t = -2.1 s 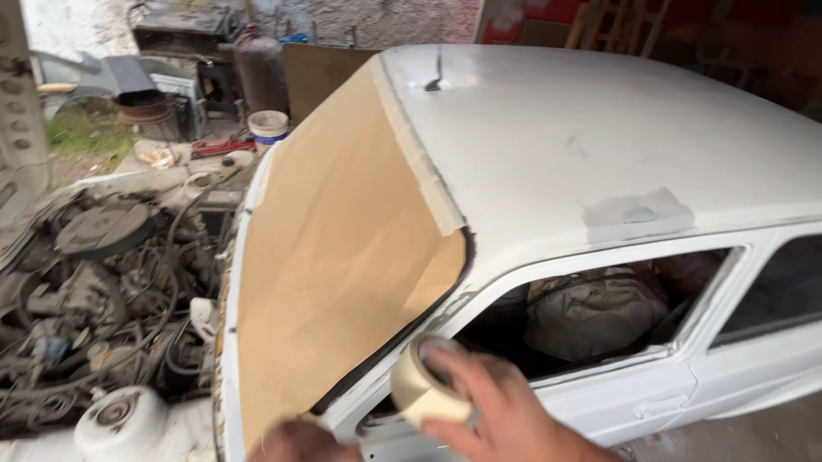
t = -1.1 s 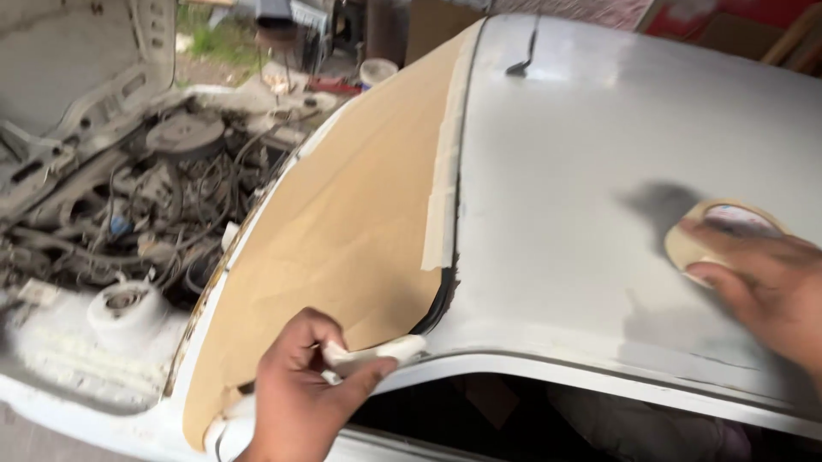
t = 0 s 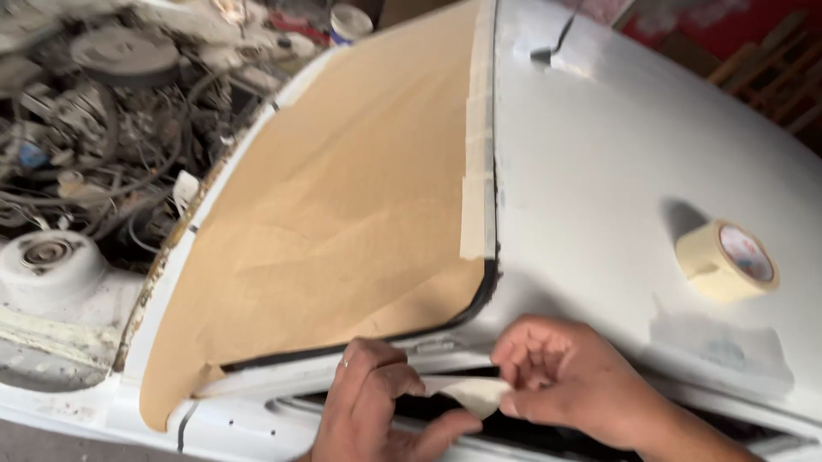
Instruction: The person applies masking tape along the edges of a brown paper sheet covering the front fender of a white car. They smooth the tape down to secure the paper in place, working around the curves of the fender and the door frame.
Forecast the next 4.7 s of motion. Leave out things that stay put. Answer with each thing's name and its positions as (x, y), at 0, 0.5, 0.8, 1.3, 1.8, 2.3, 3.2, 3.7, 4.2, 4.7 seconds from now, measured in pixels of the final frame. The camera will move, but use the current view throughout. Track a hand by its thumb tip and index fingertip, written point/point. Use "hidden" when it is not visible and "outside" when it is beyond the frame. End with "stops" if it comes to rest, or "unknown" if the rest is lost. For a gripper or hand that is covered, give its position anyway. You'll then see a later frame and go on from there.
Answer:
short strip of masking tape: (465, 391) (470, 384) (487, 376) (514, 338) (487, 308) (500, 302) (496, 299) (473, 289) stops
left hand: (473, 420)/(415, 383) (489, 402)/(431, 379) (485, 402)/(434, 375) (470, 388)/(452, 346) (476, 358)/(436, 298) (471, 355)/(454, 308) (473, 357)/(465, 333) (462, 336)/(432, 314) (462, 330)/(433, 316) (460, 335)/(426, 314)
right hand: (506, 405)/(500, 377) (499, 406)/(500, 381) (530, 388)/(518, 359) (552, 316)/(536, 301) (526, 275)/(510, 264) (521, 254)/(513, 249) (521, 258)/(510, 251) (505, 252)/(498, 240) stops

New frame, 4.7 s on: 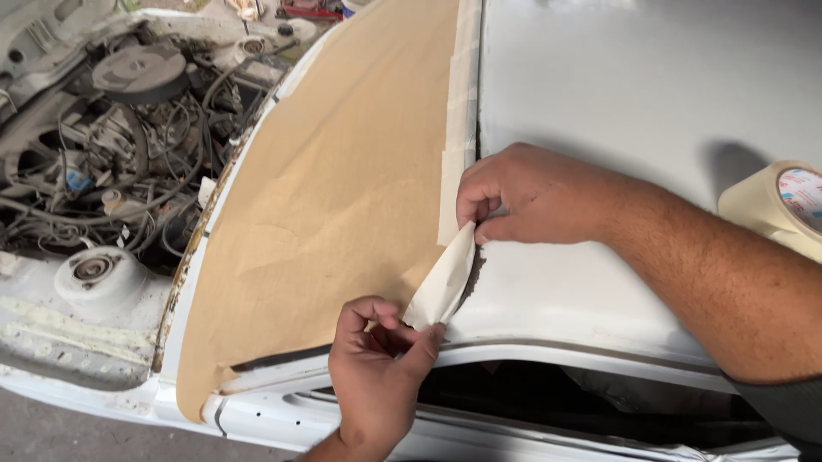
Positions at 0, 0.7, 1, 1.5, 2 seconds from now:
short strip of masking tape: (441, 280) (442, 279) (443, 277) (445, 273) (457, 272)
left hand: (436, 331)/(398, 310) (434, 327)/(404, 310) (433, 323)/(400, 284) (448, 317)/(410, 236) (439, 294)/(418, 246)

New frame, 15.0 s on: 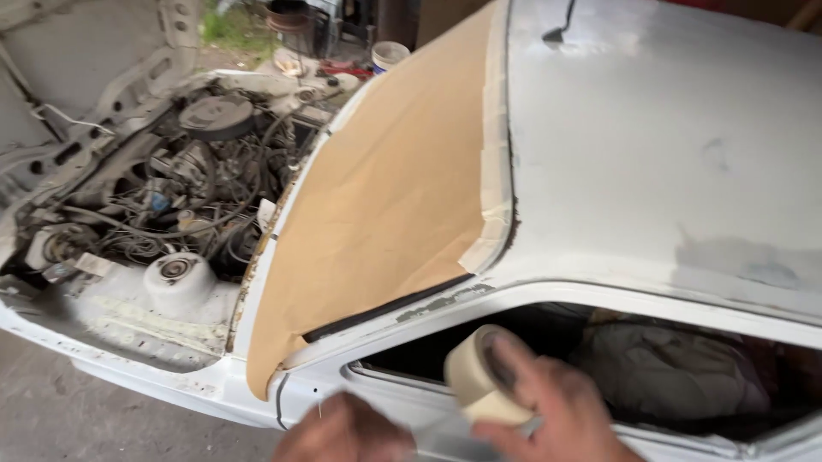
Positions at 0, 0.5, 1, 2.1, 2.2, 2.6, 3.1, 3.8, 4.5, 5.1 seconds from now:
roll of masking tape: (491, 375) (535, 356) (697, 200) (655, 211) stops
long strip of masking tape: (439, 434) (454, 398) (232, 393) (329, 388) (341, 385) (344, 312) (325, 316) (301, 348) (304, 340) (309, 337)
right hand: (487, 430)/(507, 343) (536, 418)/(527, 400) (684, 217)/(689, 178) (483, 440)/(482, 405) (509, 426)/(494, 400) (509, 274)/(520, 237) (476, 281)/(475, 253) (481, 298)/(486, 284) (466, 286)/(474, 274) (468, 282)/(476, 267)

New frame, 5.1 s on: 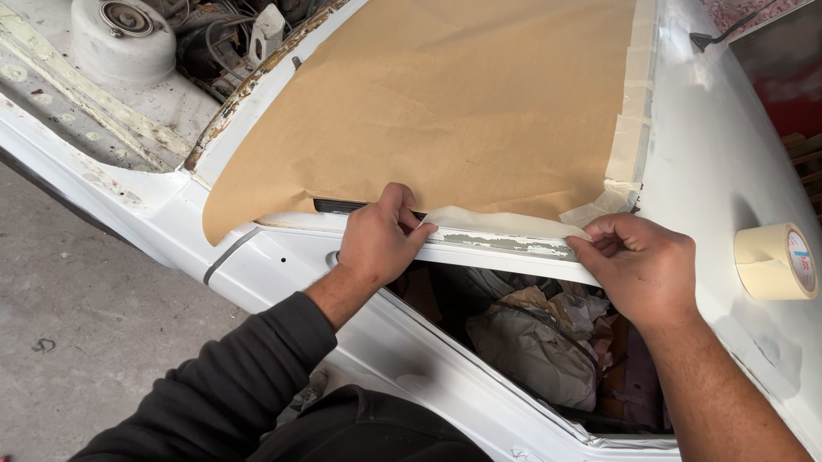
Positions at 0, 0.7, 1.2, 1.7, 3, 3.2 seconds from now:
long strip of masking tape: (503, 225) (511, 220) (520, 219) (509, 209) (552, 192) (552, 192)
left hand: (430, 229)/(407, 206) (430, 227)/(435, 184) (468, 235)/(484, 220) (462, 237)/(455, 199) (430, 271)/(440, 229) (478, 281)/(475, 216)
right hand: (576, 240)/(594, 230) (572, 237)/(590, 231) (550, 242)/(539, 216) (553, 245)/(556, 216) (528, 309)/(551, 232) (475, 297)/(496, 221)

